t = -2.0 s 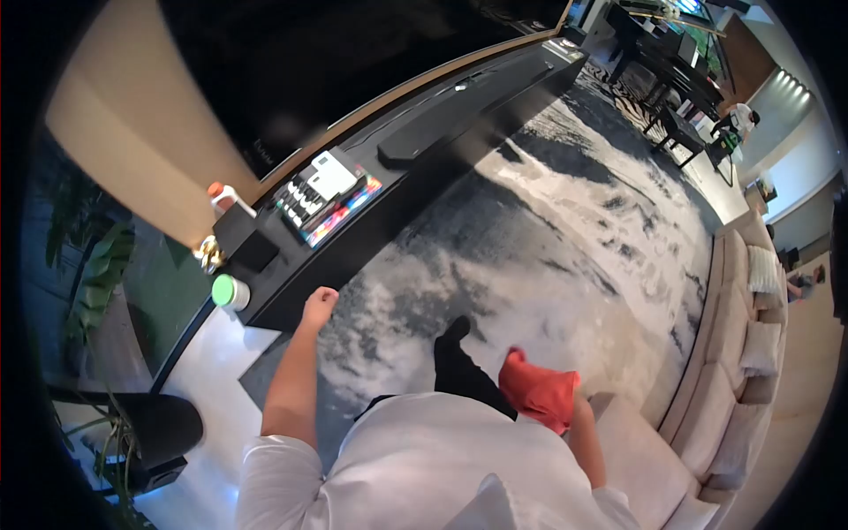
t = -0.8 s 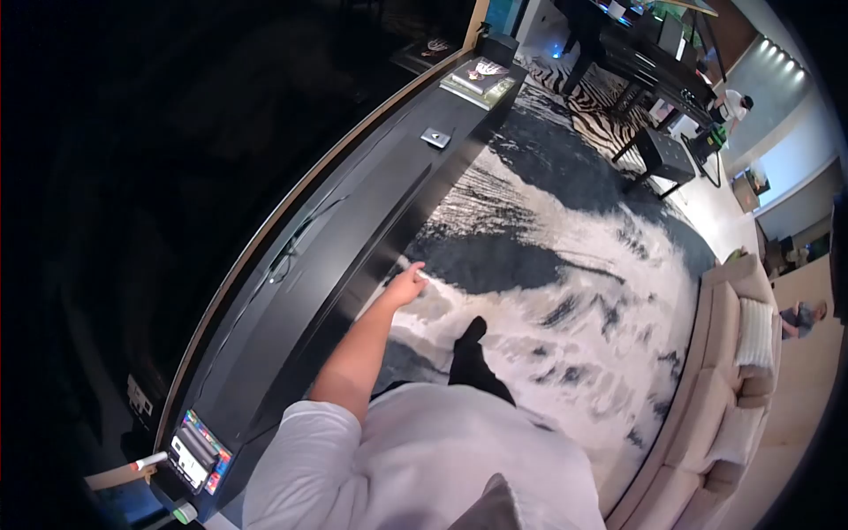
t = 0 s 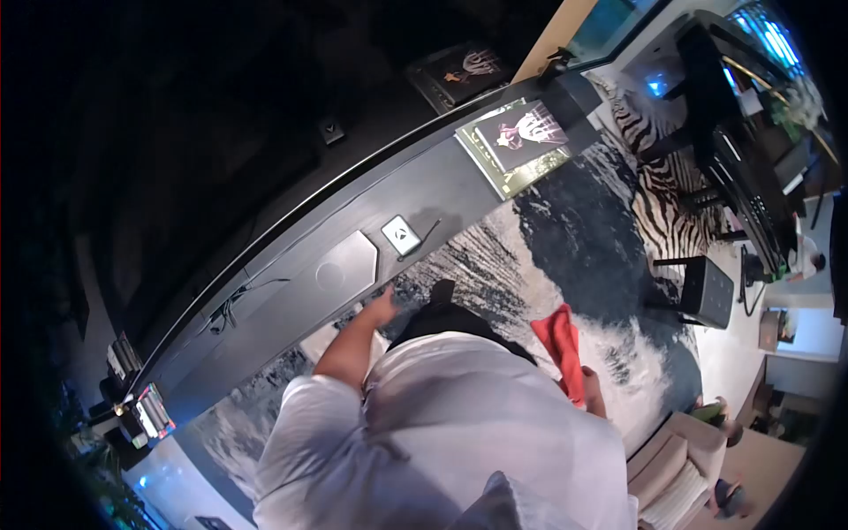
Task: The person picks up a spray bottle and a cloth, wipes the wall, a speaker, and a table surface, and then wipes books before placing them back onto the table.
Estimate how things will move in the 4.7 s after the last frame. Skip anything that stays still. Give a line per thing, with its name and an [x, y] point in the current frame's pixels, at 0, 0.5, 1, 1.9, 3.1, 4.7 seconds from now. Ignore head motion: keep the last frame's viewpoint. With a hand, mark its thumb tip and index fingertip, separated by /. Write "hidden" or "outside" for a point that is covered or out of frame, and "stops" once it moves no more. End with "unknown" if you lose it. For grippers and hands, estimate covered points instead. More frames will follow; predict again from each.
red cleaning cloth: [562, 347] [595, 279] [617, 219] [563, 170] [606, 137] [591, 132]
stack of fashion books: [517, 143] [517, 143] [517, 143] [516, 144] [474, 169] [474, 169]
left hand: [400, 310]/[388, 284] [449, 233]/[420, 215] [473, 200]/[464, 210] [491, 156]/[479, 178] [571, 131]/[543, 95] [590, 97]/[571, 77]
right hand: [573, 369]/[570, 370] [622, 319]/[620, 324] [622, 230]/[621, 221] [558, 144]/[558, 144] [609, 126]/[603, 112] [588, 121]/[584, 124]

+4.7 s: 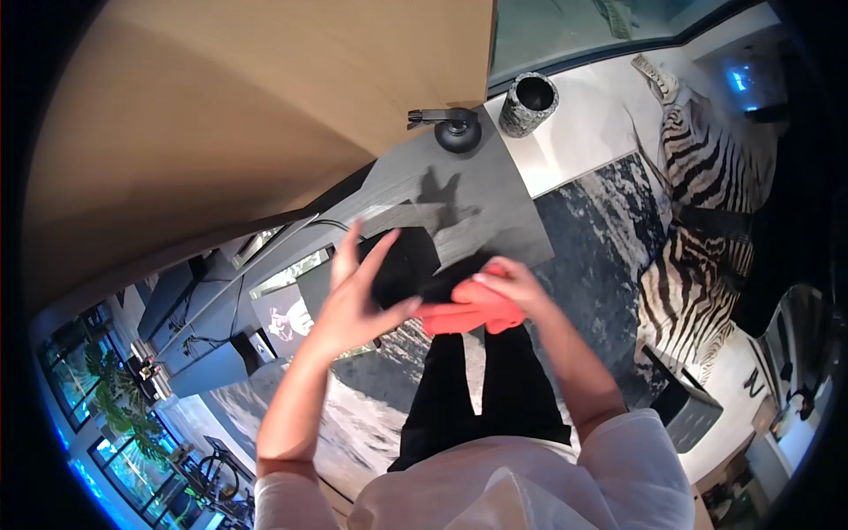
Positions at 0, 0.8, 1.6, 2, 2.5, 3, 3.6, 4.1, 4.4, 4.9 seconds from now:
red cleaning cloth: [470, 307] [676, 363] hidden outside hidden outside outside [479, 457] [520, 268] [451, 212]
black spray bottle: [457, 131] [490, 267] outside outside outside outside outside [374, 495] [342, 437] [356, 399]
left hand: [413, 308]/[392, 234] [508, 290]/[457, 239] unknown
right hand: [474, 282]/[479, 274] [629, 373]/[654, 328] unknown

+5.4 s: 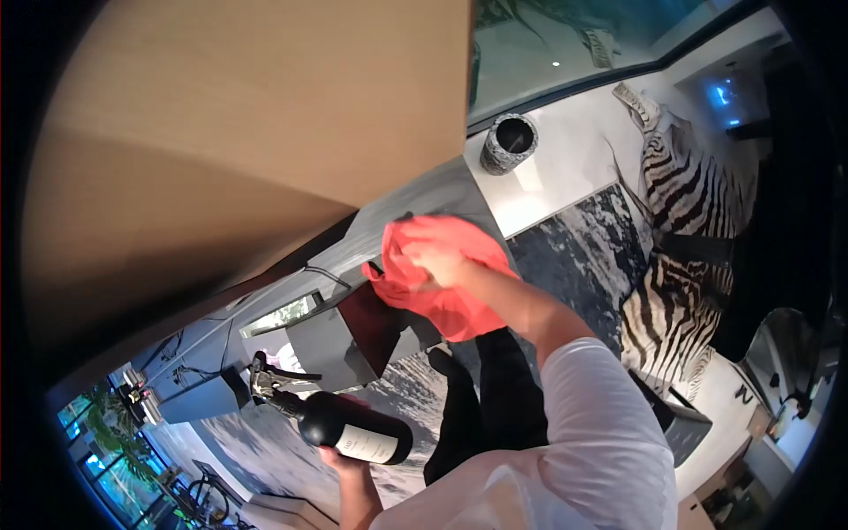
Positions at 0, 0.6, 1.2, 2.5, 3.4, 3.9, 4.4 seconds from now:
red cleaning cloth: [444, 276] [510, 329] hidden hidden [333, 213] [317, 245] [378, 243]
black spray bottle: [350, 425] [321, 484] outside outside outside [256, 494] [266, 469]
left hand: [319, 451]/[335, 397] [295, 513]/[294, 448] outside/[216, 489] unknown
right hand: [416, 277]/[404, 251] [550, 275]/[504, 273] unknown

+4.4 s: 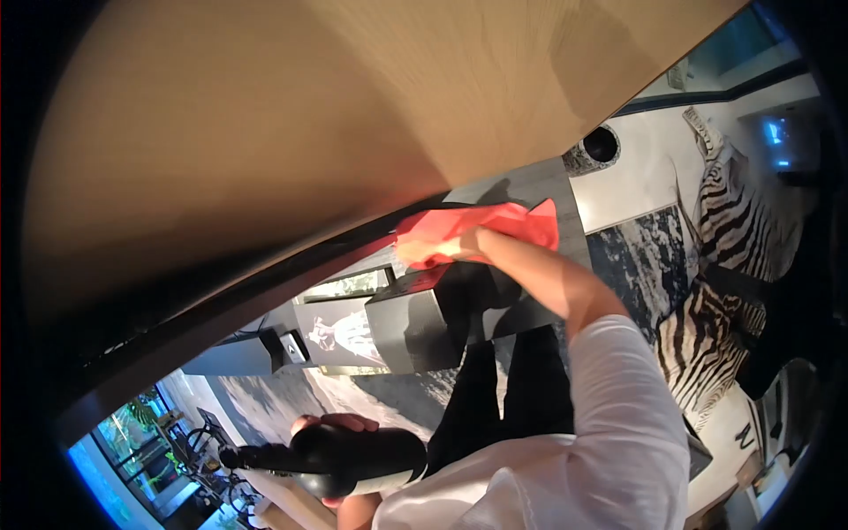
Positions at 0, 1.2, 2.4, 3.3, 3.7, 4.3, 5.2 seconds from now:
red cleaning cloth: [477, 228] [545, 284] [656, 282] [576, 236] [576, 244] [618, 14] [582, 184]
black spray bottle: [351, 460] [499, 409] [553, 258] [535, 241] [531, 236] [545, 256] [512, 285]
left hand: [341, 507]/[305, 410] [484, 477]/[475, 336] [584, 278]/[536, 231] [555, 255]/[508, 226] [544, 247]/[510, 225] [571, 274]/[514, 246] [527, 300]/[482, 276]
right hand: [417, 255]/[422, 260] [529, 319]/[520, 299] [671, 289]/[658, 277] [566, 232]/[558, 234] [571, 257]/[563, 254] [624, 44]/[588, 19] [554, 208]/[554, 205]

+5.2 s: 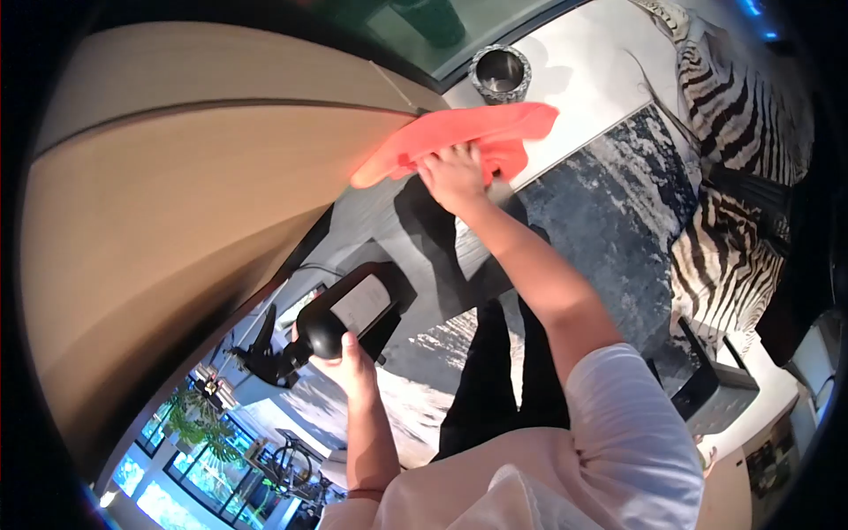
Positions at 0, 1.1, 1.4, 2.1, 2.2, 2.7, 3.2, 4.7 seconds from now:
red cleaning cloth: [457, 142] [548, 256] [493, 296] [466, 236] [509, 253] [461, 349] [402, 358] [428, 350]
black spray bottle: [347, 313] [388, 173] [386, 171] [388, 167] stops
black box speaker: [378, 331] [378, 331] [378, 331] [378, 331] [378, 331] [378, 331] [343, 331] [398, 259]
left hand: [346, 334]/[311, 315] [405, 200]/[365, 155] [400, 196]/[359, 156] [395, 199]/[353, 156] [396, 202]/[352, 155] [313, 380]/[280, 365] [291, 354]/[320, 330] [325, 305]/[338, 272]
right hand: [425, 187]/[430, 180] [545, 289]/[548, 283] [481, 290]/[487, 270] [507, 240]/[504, 217] [574, 251]/[563, 217] [422, 345]/[424, 325] [346, 371]/[357, 318] [396, 314]/[407, 269]

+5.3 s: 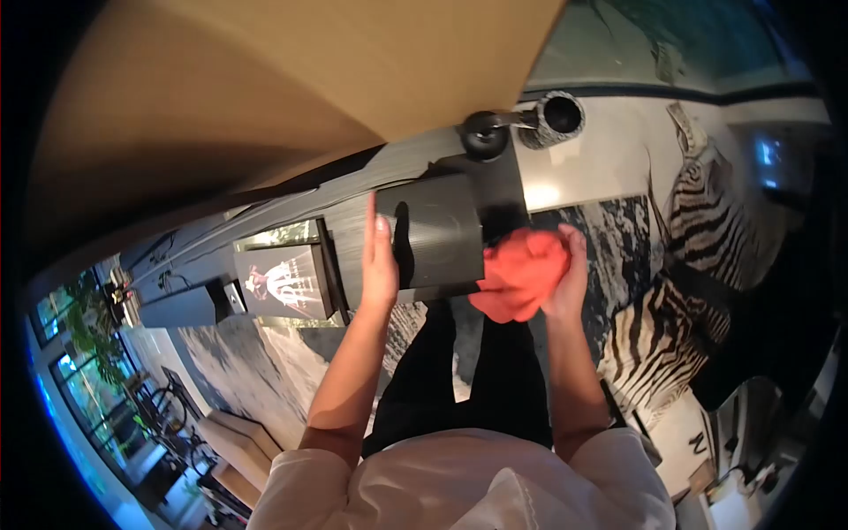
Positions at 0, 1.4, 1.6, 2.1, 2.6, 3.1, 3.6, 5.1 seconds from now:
red cleaning cloth: [519, 273] [368, 298] [351, 255] [399, 311] [397, 328] [496, 384] [489, 350] [504, 266]
left hand: [372, 219]/[387, 203] [327, 283]/[340, 272] [338, 252]/[344, 233] [417, 282]/[424, 283] [400, 311]/[382, 270] [498, 356]/[489, 335] [351, 240]/[358, 211] [387, 292]/[378, 266]
right hand: [561, 236]/[550, 225] [508, 288]/[511, 271] [508, 277]/[497, 243] [499, 269]/[482, 242] [497, 273]/[499, 259] [491, 388]/[487, 352] [495, 325]/[499, 292] [480, 213]/[478, 199]

